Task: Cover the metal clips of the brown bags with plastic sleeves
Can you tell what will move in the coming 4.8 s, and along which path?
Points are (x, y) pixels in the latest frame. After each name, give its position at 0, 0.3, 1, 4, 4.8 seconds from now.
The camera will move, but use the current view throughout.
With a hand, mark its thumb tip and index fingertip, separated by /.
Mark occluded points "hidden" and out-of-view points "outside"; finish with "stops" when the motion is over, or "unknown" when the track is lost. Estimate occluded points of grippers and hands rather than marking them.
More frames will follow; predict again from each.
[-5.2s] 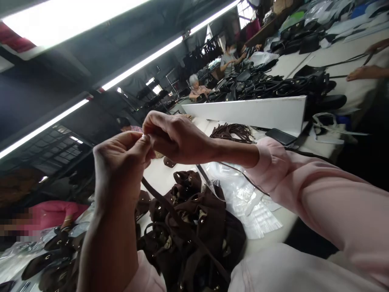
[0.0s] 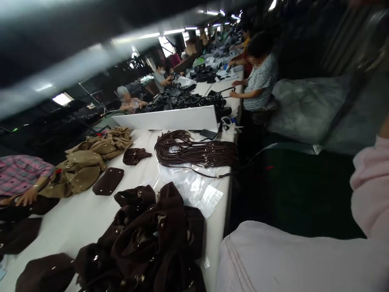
brown strap with metal clips: hidden (226, 198) (222, 211) (212, 137) (189, 166)
clear plastic sleeve: hidden (235, 192) (236, 205) (210, 134) (184, 170)

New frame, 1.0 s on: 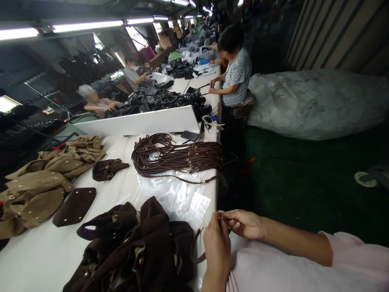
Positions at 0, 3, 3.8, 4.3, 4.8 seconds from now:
brown strap with metal clips: (210, 231) (187, 151) (162, 192) (136, 244) (120, 275)
clear plastic sleeve: (224, 221) (184, 149) (155, 198) (136, 244) (116, 279)
left hand: (221, 219)/(225, 219) (188, 151)/(186, 148) (139, 212)/(141, 214) (127, 254)/(139, 241) outside
right hand: (221, 214)/(222, 215) (182, 144)/(188, 152) (169, 192)/(165, 193) (140, 247)/(133, 246) (135, 265)/(145, 269)

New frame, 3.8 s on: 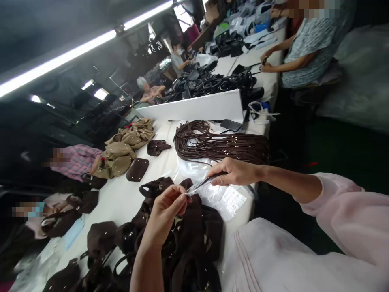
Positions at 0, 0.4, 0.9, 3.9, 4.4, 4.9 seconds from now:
brown strap with metal clips: (204, 182) (180, 220) (167, 238) outside (152, 290) (162, 285)
clear plastic sleeve: (198, 187) (180, 220) (164, 239) (125, 291) (144, 287) (159, 282)
left hand: (184, 195)/(184, 197) (174, 226)/(182, 218) (156, 255)/(160, 252) outside/(134, 272) unknown
right hand: (212, 185)/(207, 184) (184, 226)/(177, 221) (178, 236)/(184, 241) unknown

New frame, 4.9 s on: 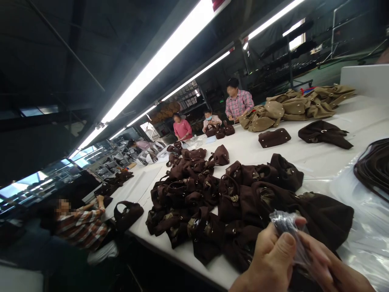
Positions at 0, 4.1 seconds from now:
brown strap with metal clips: (291, 234) (329, 254)
clear plastic sleeve: (289, 229) (328, 251)
right hand: (306, 262)/(297, 234) (375, 288)/(322, 241)

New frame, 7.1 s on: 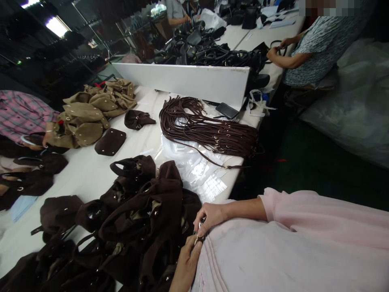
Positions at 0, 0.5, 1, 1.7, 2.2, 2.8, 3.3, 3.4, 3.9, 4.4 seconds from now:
brown strap with metal clips: (200, 229) (200, 228) (182, 228) (153, 228) (157, 226) (157, 226) (162, 222) (162, 221) (165, 223) (169, 220)
clear plastic sleeve: (199, 230) (199, 226) (182, 226) (153, 226) (158, 223) (159, 223) (164, 220) (163, 219) (166, 220) (168, 216)
white serrated plastic tie: hidden hidden hidden (178, 198) (183, 200) (182, 199) (181, 199) (181, 199) (177, 215) (176, 215)
right hand: (200, 239)/(197, 232) (200, 217)/(194, 213) (210, 180)/(208, 180) (182, 193)/(185, 190) (181, 197)/(187, 194) (184, 193)/(190, 192) (180, 197)/(186, 195) (181, 197)/(186, 194) (178, 216)/(179, 214) (179, 217)/(179, 212)

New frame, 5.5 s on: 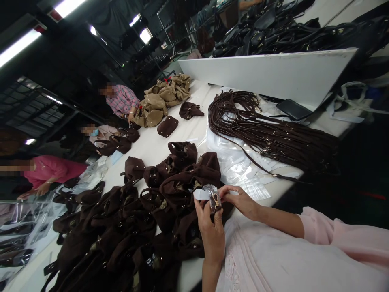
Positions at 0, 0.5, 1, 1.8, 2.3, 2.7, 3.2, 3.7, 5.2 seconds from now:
brown strap with metal clips: (211, 197) (217, 202) (218, 207) (226, 219) (233, 224) (230, 218) (230, 216) (236, 219) (235, 223)
clear plastic sleeve: (210, 194) (216, 200) (217, 203) (224, 217) (232, 222) (229, 216) (229, 215) (235, 218) (234, 222)
white serrated plastic tie: (205, 195) (212, 200) (211, 207) (215, 221) (221, 222) (224, 220) (232, 220) (236, 216) (230, 223)
left hand: (217, 208)/(214, 200) (221, 213)/(220, 207) (228, 217)/(225, 220) (225, 222)/(225, 221) (233, 226)/(235, 230) (228, 220)/(228, 221) (232, 226)/(236, 220) (237, 222)/(240, 231) (231, 222)/(231, 230)
right hand: (220, 196)/(221, 198) (226, 214)/(216, 191) (223, 210)/(215, 197) (227, 222)/(221, 219) (249, 245)/(226, 215) (239, 230)/(229, 220) (238, 224)/(236, 215) (242, 214)/(239, 210) (231, 225)/(233, 225)

